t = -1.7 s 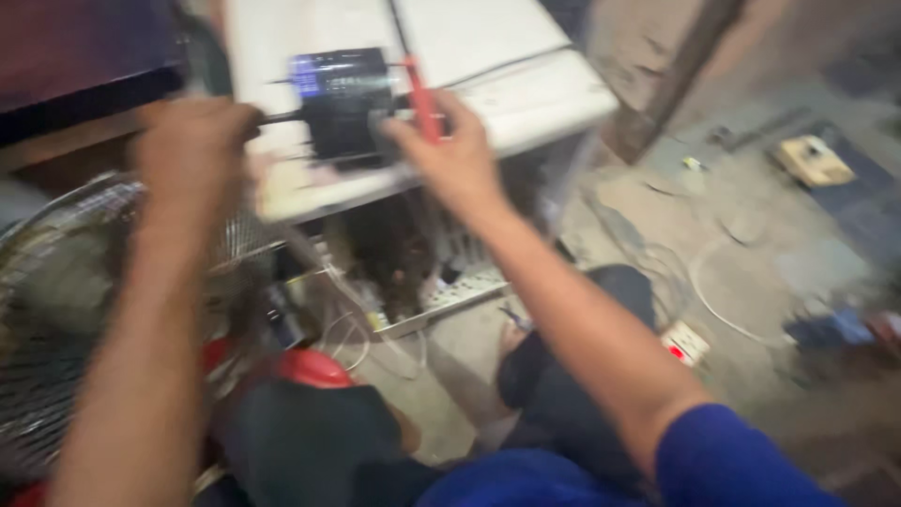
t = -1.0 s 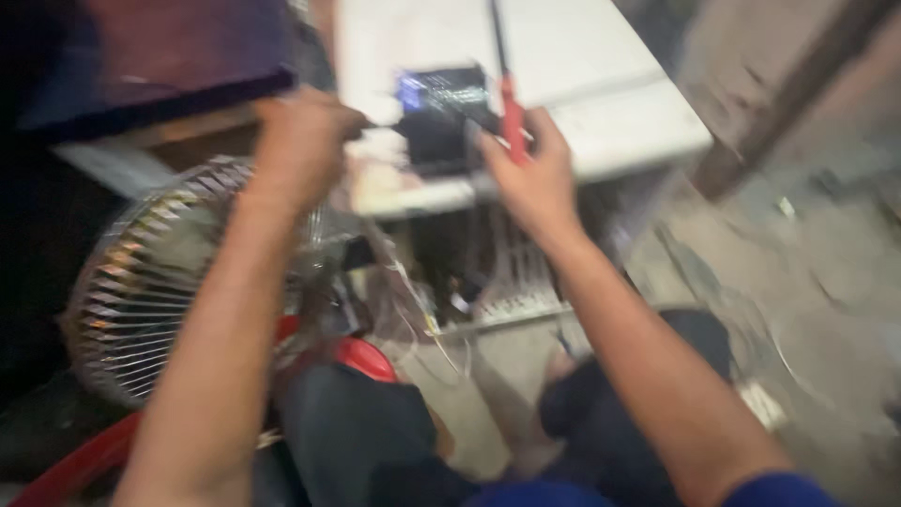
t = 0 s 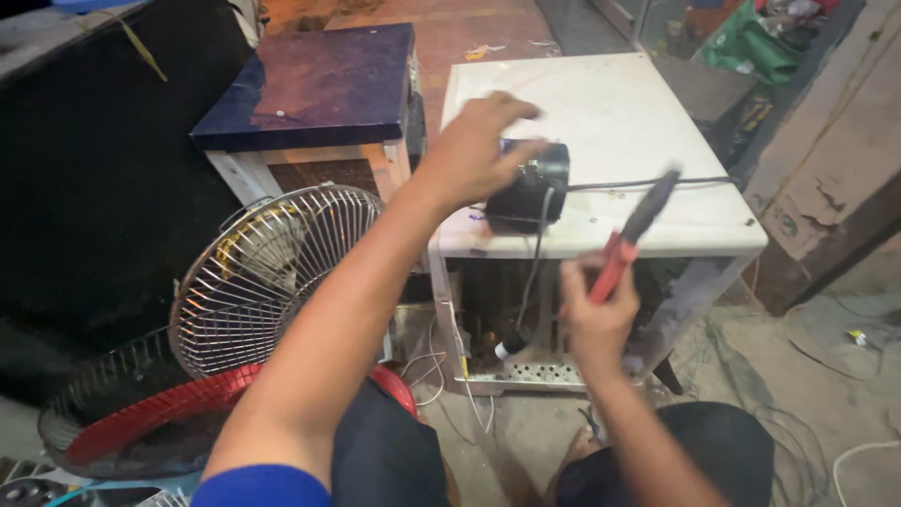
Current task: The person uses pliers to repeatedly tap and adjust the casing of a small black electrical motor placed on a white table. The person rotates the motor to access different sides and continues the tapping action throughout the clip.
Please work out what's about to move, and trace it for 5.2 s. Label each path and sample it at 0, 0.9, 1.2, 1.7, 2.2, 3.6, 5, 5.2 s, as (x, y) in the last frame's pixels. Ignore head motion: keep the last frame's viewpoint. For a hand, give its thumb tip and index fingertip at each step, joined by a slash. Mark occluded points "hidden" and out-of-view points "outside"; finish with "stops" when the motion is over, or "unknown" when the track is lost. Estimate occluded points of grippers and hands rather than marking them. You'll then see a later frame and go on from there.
small black electric motor: (529, 187) (516, 203) (513, 202) (513, 200) (515, 196) (501, 189) (477, 183) (480, 183)
red-handled pliers: (626, 242) (516, 350) (573, 335) (566, 299) (581, 294) (671, 172) stops
left hand: (540, 148)/(535, 115) (539, 159)/(499, 151) (532, 154)/(515, 145) (531, 156)/(524, 148) (533, 158)/(528, 148) (517, 193)/(515, 142) (432, 187)/(426, 181) (433, 189)/(425, 178)
right hand: (569, 269)/(581, 266) (492, 402)/(480, 363) (571, 390)/(552, 335) (589, 348)/(559, 317) (596, 357)/(585, 302) (527, 173)/(518, 143) (516, 195)/(525, 199) (519, 196)/(527, 199)

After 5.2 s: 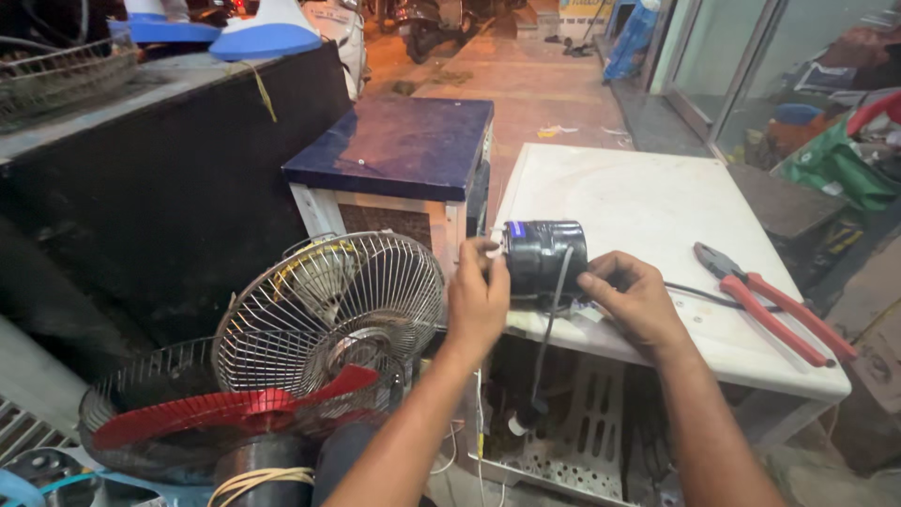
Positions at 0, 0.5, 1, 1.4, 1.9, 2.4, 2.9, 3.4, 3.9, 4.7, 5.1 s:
small black electric motor: (545, 262) (542, 266) (543, 256) (559, 252) (552, 256) (546, 260) (540, 264) (545, 252) (546, 240) stops
left hand: (497, 260)/(492, 248) (493, 255)/(489, 238) (499, 256)/(501, 239) (515, 265)/(498, 232) (514, 232)/(503, 223) (516, 244)/(502, 236) (489, 252)/(490, 255) (497, 257)/(489, 249) (516, 255)/(514, 253) (518, 261)/(514, 262) (512, 263)/(506, 263)
right hand: (583, 281)/(590, 285) (580, 291)/(590, 291) (583, 281)/(591, 282) (526, 264)/(531, 259) (449, 298)/(455, 289) (507, 271)/(515, 261) (584, 257)/(590, 252) (582, 265)/(589, 231) (584, 258)/(586, 243) (599, 240)/(595, 254) (598, 241)/(595, 246)

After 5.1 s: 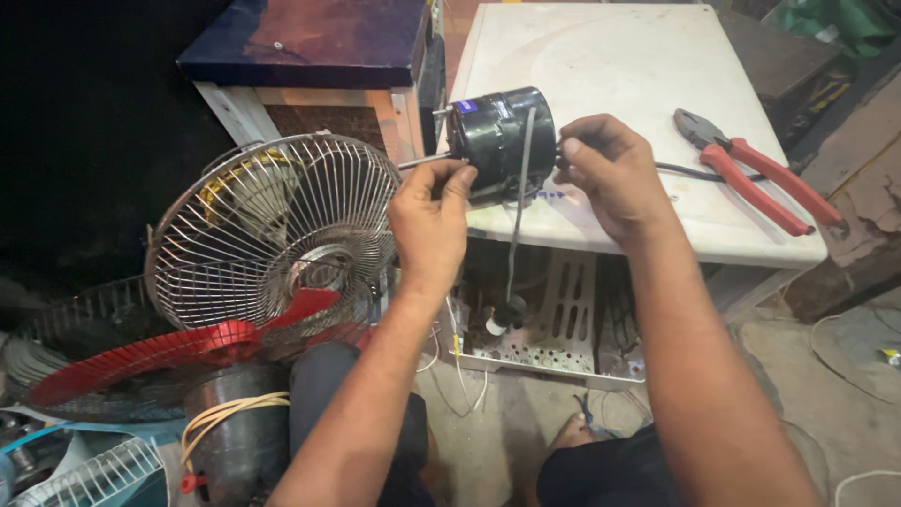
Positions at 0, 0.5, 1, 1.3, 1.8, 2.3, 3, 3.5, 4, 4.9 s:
long thin metal bolt: hidden hidden hidden hidden (570, 140) (692, 101) (729, 134) (444, 197) (432, 177) (450, 171)
left hand: (468, 170)/(462, 171) (474, 171)/(467, 172) (474, 172)/(466, 169) (475, 173)/(468, 169) (469, 174)/(462, 174) (488, 97)/(473, 89) (600, 199)/(603, 198) (421, 229)/(420, 216) (410, 206)/(411, 184) (447, 181)/(445, 169)
right hand: (570, 136)/(567, 142) (569, 141)/(565, 155) (572, 139)/(570, 125) (565, 137)/(563, 149) (585, 125)/(584, 117) (753, 97)/(751, 84) (790, 170)/(823, 150) (567, 202)/(571, 180) (537, 155)/(551, 125) (541, 156)/(552, 132)

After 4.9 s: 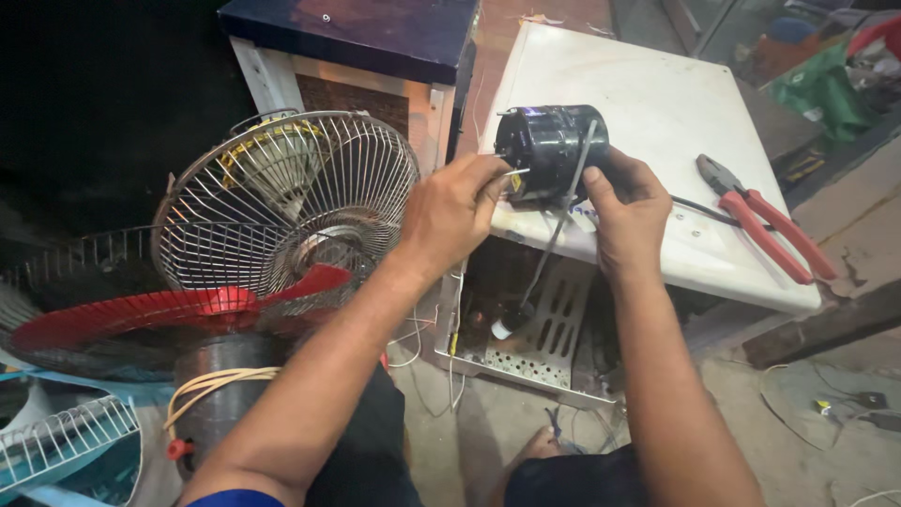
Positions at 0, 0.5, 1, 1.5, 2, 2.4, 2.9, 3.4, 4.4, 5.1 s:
left hand: (505, 182)/(504, 171) (506, 175)/(504, 173) (544, 173)/(527, 146) (514, 168)/(509, 168) (552, 193)/(510, 138) (560, 195)/(470, 126) (560, 199)/(486, 127) (567, 195)/(490, 133) (570, 200)/(495, 137) (570, 203)/(495, 139)
right hand: (589, 172)/(600, 150) (589, 173)/(600, 151) (588, 173)/(603, 146) (613, 189)/(634, 143) (615, 169)/(612, 156) (584, 172)/(582, 171) (596, 178)/(598, 172) (693, 221)/(690, 204) (637, 229)/(634, 219) (633, 271)/(635, 250)

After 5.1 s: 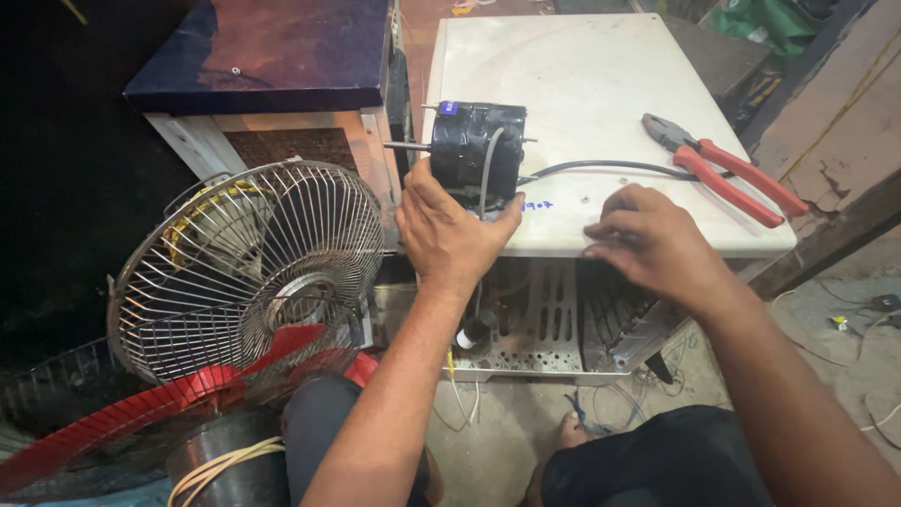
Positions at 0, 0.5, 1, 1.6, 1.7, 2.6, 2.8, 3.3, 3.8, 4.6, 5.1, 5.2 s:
small metal nut: hidden hidden hidden (604, 205) (604, 205) (525, 177) stops
right hand: (592, 256)/(590, 235) (536, 175)/(540, 171) (527, 188)/(530, 172) (625, 212)/(623, 194) (614, 213)/(619, 199) (532, 186)/(533, 169) (532, 186)/(534, 167) (537, 150)/(530, 139) (549, 196)/(547, 125) (545, 204)/(548, 120) (531, 210)/(543, 122) (530, 199)/(558, 104)

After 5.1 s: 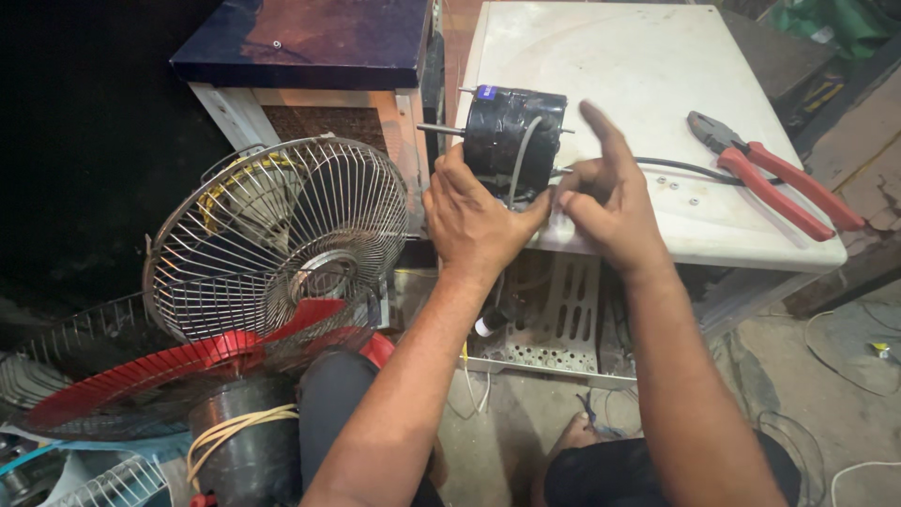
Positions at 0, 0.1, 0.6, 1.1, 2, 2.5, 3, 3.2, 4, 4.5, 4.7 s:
red-handled pliers: (756, 168) (756, 168) (756, 168) (756, 168) (716, 182) (650, 191) (646, 193) (647, 193) (648, 194) (648, 201) (668, 216)
right hand: (569, 204)/(588, 113) (569, 193)/(606, 96) (553, 174)/(562, 163) (554, 174)/(560, 179) (755, 226)/(755, 206) (699, 218)/(692, 180) (698, 244)/(679, 198) (705, 236)/(687, 211) (706, 231)/(699, 222) (701, 247)/(666, 217) (716, 263)/(684, 211)

